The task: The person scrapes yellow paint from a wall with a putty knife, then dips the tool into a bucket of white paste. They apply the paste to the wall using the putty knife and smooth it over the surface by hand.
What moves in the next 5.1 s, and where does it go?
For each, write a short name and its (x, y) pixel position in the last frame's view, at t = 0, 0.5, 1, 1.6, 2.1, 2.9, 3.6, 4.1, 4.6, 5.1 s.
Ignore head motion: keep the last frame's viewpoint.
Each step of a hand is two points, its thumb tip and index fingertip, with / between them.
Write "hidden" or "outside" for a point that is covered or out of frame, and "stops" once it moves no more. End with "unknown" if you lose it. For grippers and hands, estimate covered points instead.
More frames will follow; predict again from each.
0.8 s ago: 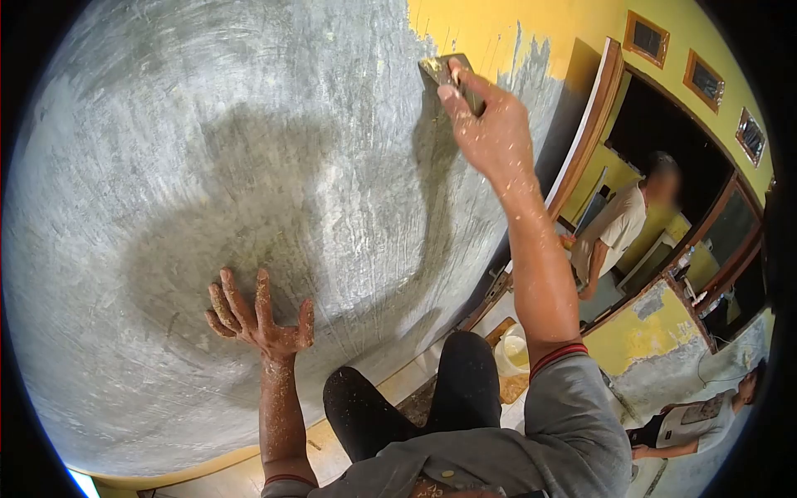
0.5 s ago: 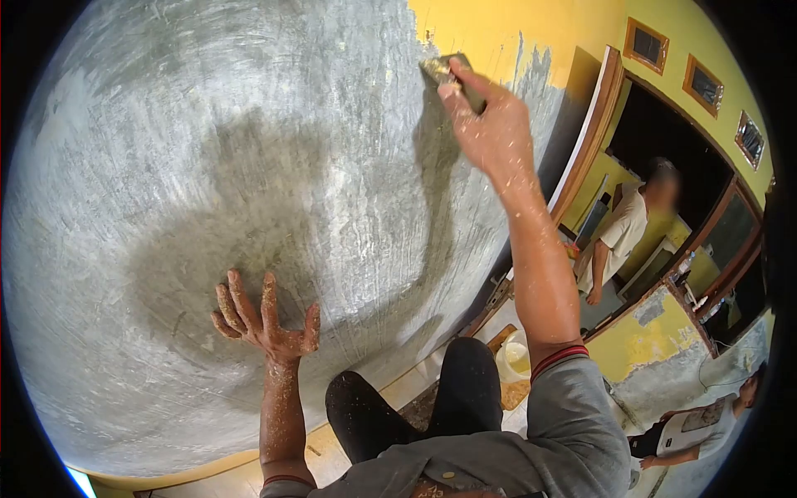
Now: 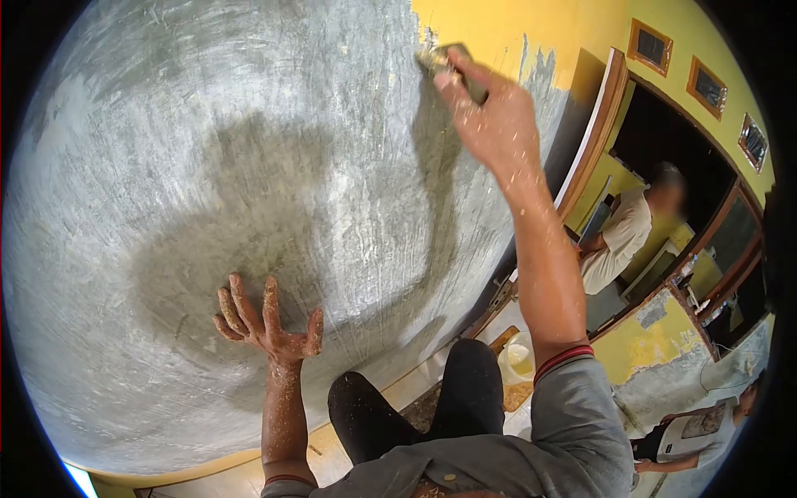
metal putty knife: (451, 68) (454, 73) (436, 233) (525, 292) (509, 277) (536, 368) (512, 369) (534, 350) (552, 288) (451, 225)
left hand: (317, 308)/(268, 275) (317, 304)/(266, 275) (388, 243)/(388, 182) (378, 231)/(376, 167) (275, 315)/(185, 308) (245, 307)/(169, 315) unknown
right hand: (436, 78)/(452, 56) (430, 92)/(455, 64) (428, 258)/(443, 211) (520, 309)/(526, 293) (508, 300)/(519, 275) (537, 377)/(539, 369) (509, 372)/(510, 373) (538, 364)/(540, 361) (544, 304)/(545, 300) (465, 250)/(470, 223)

